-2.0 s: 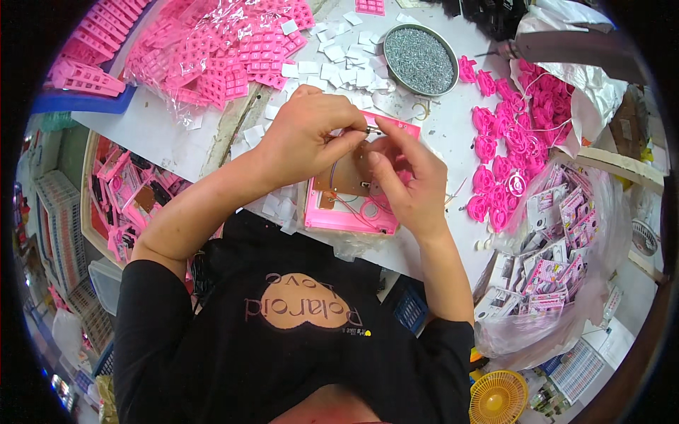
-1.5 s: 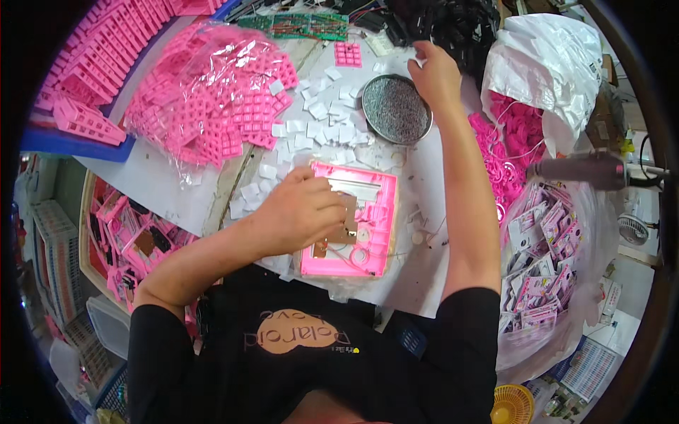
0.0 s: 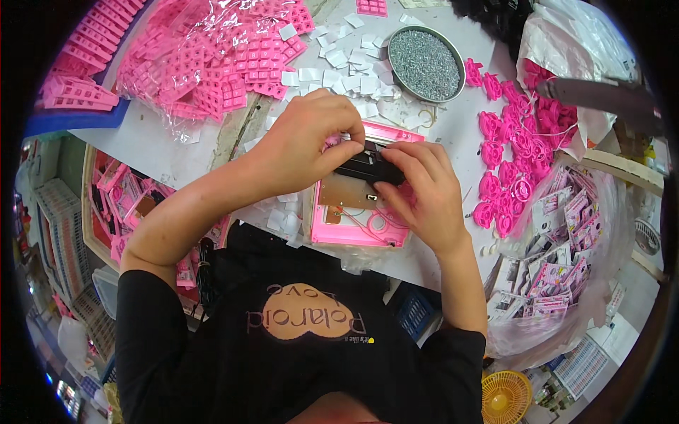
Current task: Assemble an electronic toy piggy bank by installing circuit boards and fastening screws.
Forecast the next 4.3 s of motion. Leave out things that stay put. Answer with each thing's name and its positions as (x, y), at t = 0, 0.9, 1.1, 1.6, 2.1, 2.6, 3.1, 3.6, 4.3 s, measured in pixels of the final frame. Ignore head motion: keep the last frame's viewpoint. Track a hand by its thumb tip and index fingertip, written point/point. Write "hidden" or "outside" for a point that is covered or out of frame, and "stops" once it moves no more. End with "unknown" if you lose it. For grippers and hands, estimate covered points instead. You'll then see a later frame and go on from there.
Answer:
small wired leaf switch: (368, 152) (365, 150) (366, 151) (366, 156) (370, 152) (369, 152) hidden hidden (362, 139)
left hand: (352, 149)/(350, 141) (355, 149)/(352, 138) (354, 151)/(352, 139) (352, 158)/(349, 148) (358, 153)/(350, 143) (354, 149)/(349, 139) (357, 150)/(346, 136) (360, 145)/(353, 136) (410, 68)/(403, 62)
right hand: (382, 184)/(387, 150) (380, 188)/(367, 157) (381, 188)/(368, 157) (387, 186)/(382, 152) (389, 185)/(383, 152) (388, 184)/(382, 147) (386, 183)/(376, 149) (394, 189)/(378, 153) (585, 213)/(604, 179)

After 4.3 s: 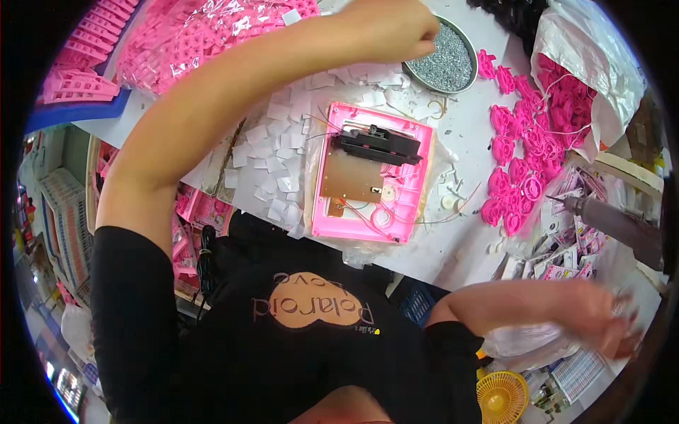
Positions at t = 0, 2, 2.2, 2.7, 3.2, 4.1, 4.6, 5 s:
black plastic roller mechanism: (379, 145) (371, 169) (370, 170) (369, 170) (371, 172) (366, 172) stops
gray electric screwdriver: (621, 225) (523, 216) (516, 209) (498, 219) (549, 184) (581, 142) (629, 121) (629, 121)
left hand: (420, 59)/(413, 52) (350, 183)/(355, 149) (350, 185)/(356, 151) (355, 187)/(359, 156) (345, 190)/(353, 159) (364, 133)/(362, 128) (343, 145)/(339, 139) (349, 163)/(363, 153)
right hand: (595, 217)/(615, 183) (452, 200)/(468, 148) (438, 190)/(448, 139) (366, 180)/(401, 144) (514, 175)/(493, 111) (518, 122)/(579, 109) (389, 196)/(395, 159) (387, 198)/(386, 159)

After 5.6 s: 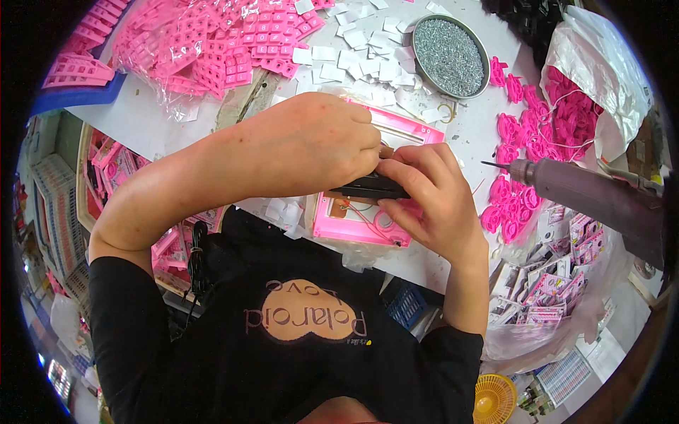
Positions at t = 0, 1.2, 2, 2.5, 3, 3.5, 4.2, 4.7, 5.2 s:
gray electric screwdriver: (594, 193) (594, 193) (602, 166) (597, 238) (573, 276) (575, 266) (566, 242) (528, 245) (515, 274)
left hand: (344, 168)/(360, 157) (369, 157)/(356, 149) (454, 70)/(447, 65) (441, 168)/(433, 152) (404, 207)/(408, 193) (439, 208)/(441, 193) (346, 190)/(357, 157) (350, 196)/(366, 159) (355, 195)/(369, 162)
right hand: (391, 203)/(386, 166) (542, 240)/(584, 231) (604, 154)/(609, 114) (611, 244)/(630, 214) (570, 316)/(599, 269) (559, 279)/(589, 242) (552, 257)/(583, 217) (465, 231)/(492, 184) (373, 235)/(427, 192)

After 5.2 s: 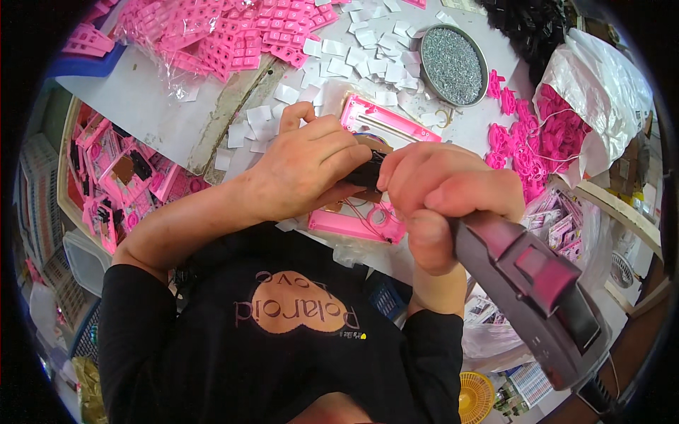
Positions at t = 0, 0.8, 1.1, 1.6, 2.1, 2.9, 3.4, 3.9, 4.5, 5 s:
pink panel with brown circuit board: (372, 173) (372, 173) (372, 173) (372, 173) (372, 173) (372, 173) (372, 173) (372, 173) (372, 173) (108, 209)
black plastic roller mechanism: (367, 171) (399, 140) (398, 133) (389, 127) (397, 134) (397, 134) (397, 134) (397, 134) (399, 136) (86, 158)
gray electric screwdriver: (509, 270) (633, 181) (633, 181) (633, 181) (593, 197) (574, 253) (562, 264) (558, 250) (555, 189) (622, 229)
left hand: (350, 191)/(369, 159) (353, 180)/(360, 118) (352, 170)/(373, 121) (350, 166)/(371, 118) (438, 56)/(434, 51) (421, 140)/(418, 135) (400, 179)/(407, 178) (398, 173)/(408, 164) (378, 149)/(399, 127) (81, 178)/(85, 138)
right hand: (393, 229)/(443, 191) (433, 132)/(425, 134) (421, 140)/(432, 110) (416, 153)/(408, 110) (617, 228)/(615, 105) (566, 236)/(581, 200) (556, 291)/(572, 240) (556, 256)/(571, 215) (458, 119)/(471, 123) (503, 170)/(506, 163)

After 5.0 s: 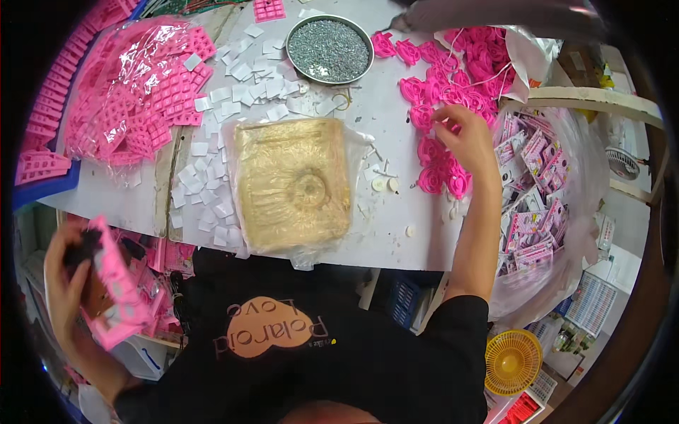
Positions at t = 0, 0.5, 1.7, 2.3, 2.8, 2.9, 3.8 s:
pink round knob: (443, 125) (321, 191) (314, 189) stops
pink panel with keypad holes: hidden hidden hidden hidden (286, 181) (286, 202) (280, 163)
Hello Kitty printed face card: hidden hidden hidden hidden (425, 280) (302, 269) (258, 187)
left hand: (83, 265)/(76, 235) (288, 234)/(295, 197) unknown
right hand: (435, 119)/(437, 111) (351, 190)/(344, 179) (436, 177)/(442, 163) (495, 145)/(503, 155) (478, 279)/(477, 243) (363, 249)/(337, 218) (287, 201)/(288, 148)

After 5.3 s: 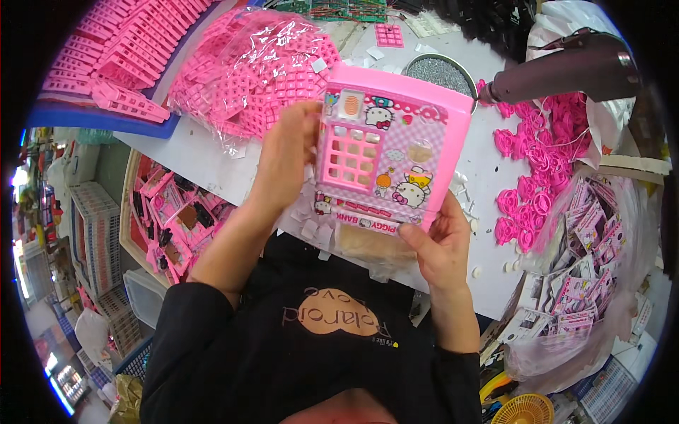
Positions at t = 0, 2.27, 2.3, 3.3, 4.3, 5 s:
pink panel with keypad holes: (390, 148) (389, 198) (388, 199) (399, 194) (396, 195) (390, 201)
small white plastic disc: hidden hidden hidden (382, 221) (406, 217) (404, 216)
left hand: (307, 107)/(329, 117) (364, 258)/(393, 222) (364, 258)/(393, 221) (380, 234)/(384, 224) (371, 233)/(388, 209) (437, 86)/(428, 84)
right hand: (400, 230)/(415, 178) (455, 131)/(455, 123) (448, 130)/(447, 121) (406, 222)/(409, 211) (410, 208)/(419, 209) (615, 185)/(632, 159)

